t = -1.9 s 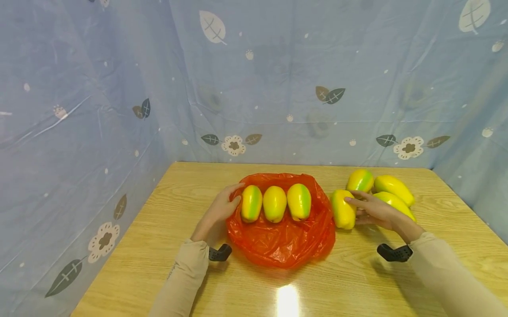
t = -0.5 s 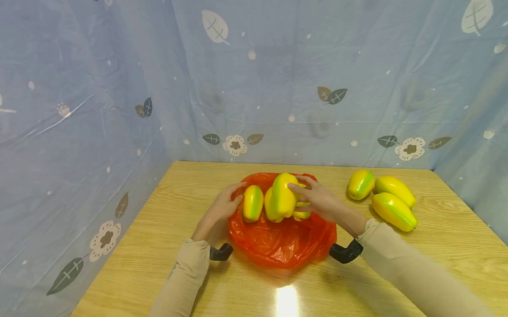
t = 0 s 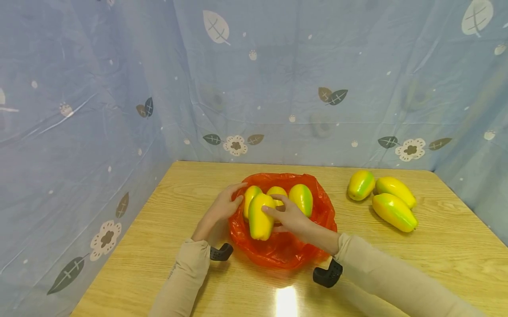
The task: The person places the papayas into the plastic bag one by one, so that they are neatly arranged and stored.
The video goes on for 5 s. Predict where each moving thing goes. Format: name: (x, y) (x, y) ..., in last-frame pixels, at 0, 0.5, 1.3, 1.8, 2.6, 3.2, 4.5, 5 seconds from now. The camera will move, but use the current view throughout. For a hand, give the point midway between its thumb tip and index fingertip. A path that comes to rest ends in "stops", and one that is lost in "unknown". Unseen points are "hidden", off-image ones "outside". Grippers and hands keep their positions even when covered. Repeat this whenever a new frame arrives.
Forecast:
yellow-green papaya: (261, 217) (257, 234) stops
right hand: (268, 202) (261, 220) (259, 225) (268, 223) (295, 225) (339, 201) (424, 187) (433, 194)

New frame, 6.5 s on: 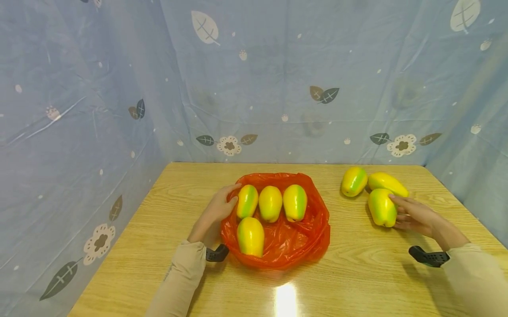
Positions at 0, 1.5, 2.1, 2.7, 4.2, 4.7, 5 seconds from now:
yellow-green papaya: (383, 208) (339, 190) (313, 194) (291, 208) (277, 236) stops
right hand: (397, 199) (349, 180) (326, 181) (301, 194) (284, 221) (282, 225) (281, 226)

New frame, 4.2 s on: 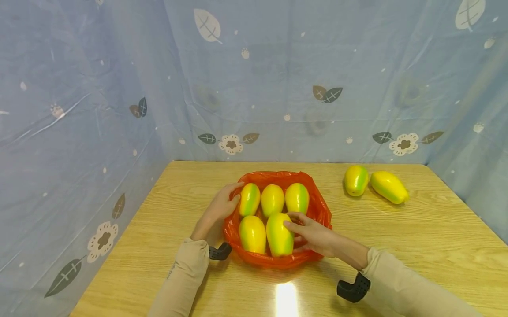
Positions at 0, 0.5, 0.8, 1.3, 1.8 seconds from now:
right hand: (287, 219) (284, 223) (283, 224) (289, 218) (309, 198)

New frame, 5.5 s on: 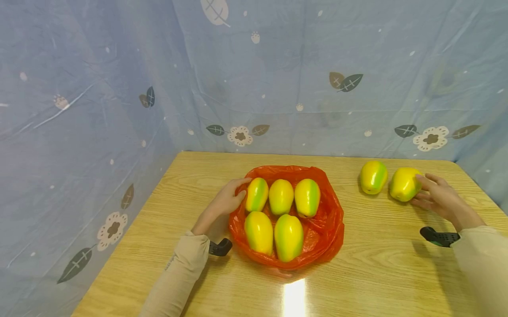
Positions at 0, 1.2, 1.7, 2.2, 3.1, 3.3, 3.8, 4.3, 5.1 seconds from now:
yellow-green papaya: (406, 184) (404, 172) (377, 167) (346, 177) (313, 201) (314, 206) (313, 217) (315, 226) (315, 222)
right hand: (427, 175) (420, 162) (396, 157) (360, 166) (324, 187) (322, 192) (322, 204) (323, 214) (324, 214)

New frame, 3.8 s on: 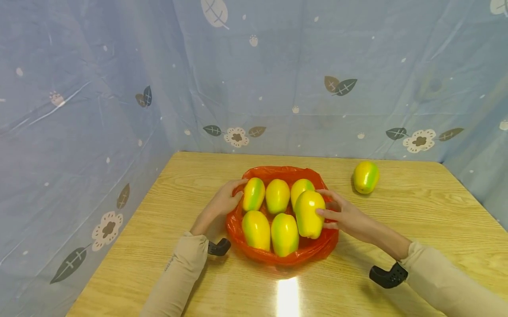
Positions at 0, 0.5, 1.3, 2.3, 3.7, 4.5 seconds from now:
yellow-green papaya: (310, 215) (312, 224) (311, 220) (312, 232) stops
right hand: (318, 202) (320, 212) (320, 212) (316, 221) (355, 177) (390, 166)

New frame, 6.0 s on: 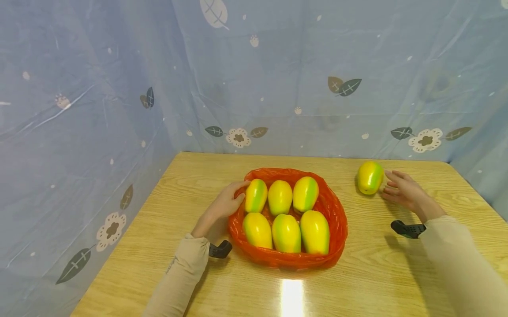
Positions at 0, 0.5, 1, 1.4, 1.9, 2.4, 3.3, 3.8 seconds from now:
yellow-green papaya: (370, 177) (370, 177) (369, 177) (371, 174) (358, 166) (343, 165) (314, 175) (293, 184)
right hand: (394, 172) (386, 170) (382, 169) (382, 166) (371, 156) (355, 154) (325, 163) (304, 171)

